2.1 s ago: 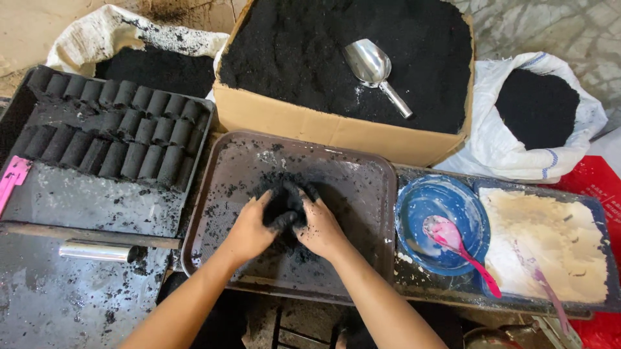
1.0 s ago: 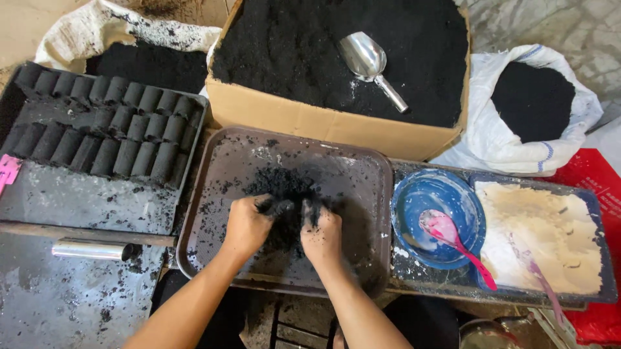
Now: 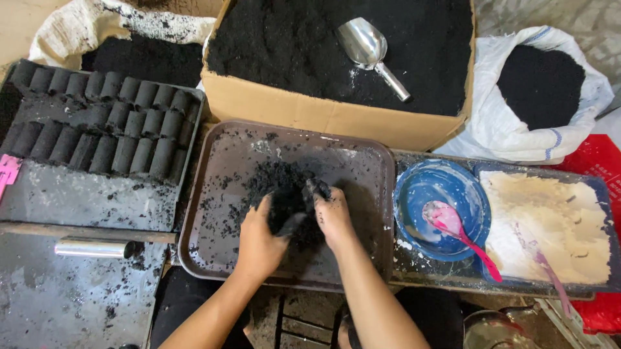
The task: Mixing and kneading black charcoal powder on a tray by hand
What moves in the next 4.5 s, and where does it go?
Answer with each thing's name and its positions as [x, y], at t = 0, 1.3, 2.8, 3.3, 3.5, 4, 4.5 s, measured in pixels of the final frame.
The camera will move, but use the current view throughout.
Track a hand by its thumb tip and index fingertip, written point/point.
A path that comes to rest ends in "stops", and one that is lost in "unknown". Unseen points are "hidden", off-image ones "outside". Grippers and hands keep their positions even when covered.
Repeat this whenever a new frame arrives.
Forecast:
left hand: [301, 216]/[277, 192] [280, 244]/[278, 200] [252, 243]/[246, 190] [266, 212]/[273, 186] [258, 198]/[264, 172] [261, 203]/[263, 189] [259, 208]/[268, 201]
right hand: [313, 196]/[310, 195] [301, 219]/[302, 202] [313, 216]/[326, 184] [298, 213]/[292, 189] [305, 199]/[303, 179] [305, 207]/[310, 205] [302, 224]/[302, 213]

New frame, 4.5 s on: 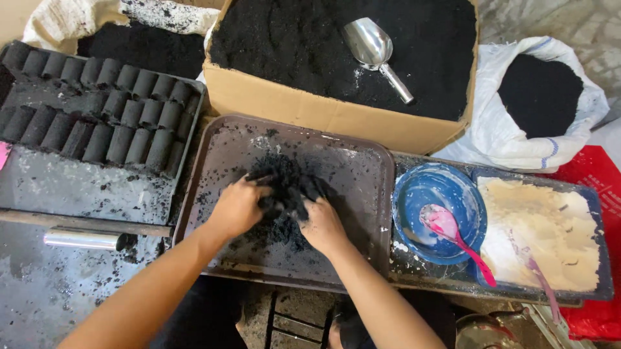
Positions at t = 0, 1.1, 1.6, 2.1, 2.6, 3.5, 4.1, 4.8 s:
left hand: [259, 205]/[269, 198] [276, 207]/[271, 176] [256, 212]/[274, 179] [258, 187]/[274, 163] [258, 186]/[270, 174] [258, 178]/[267, 183] [250, 180]/[256, 180] [244, 186]/[251, 186]
right hand: [301, 222]/[302, 211] [285, 203]/[282, 182] [294, 216]/[289, 180] [290, 194]/[292, 171] [295, 204]/[296, 195] [287, 179]/[290, 186] [296, 186]/[287, 187] [300, 183]/[294, 190]

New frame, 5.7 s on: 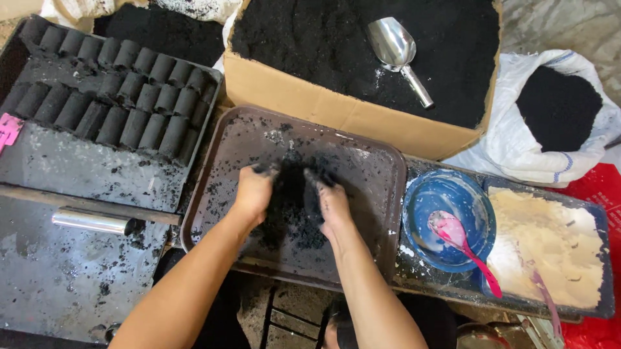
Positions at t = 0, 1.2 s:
left hand: [273, 173]/[279, 170] [266, 186]/[278, 163]

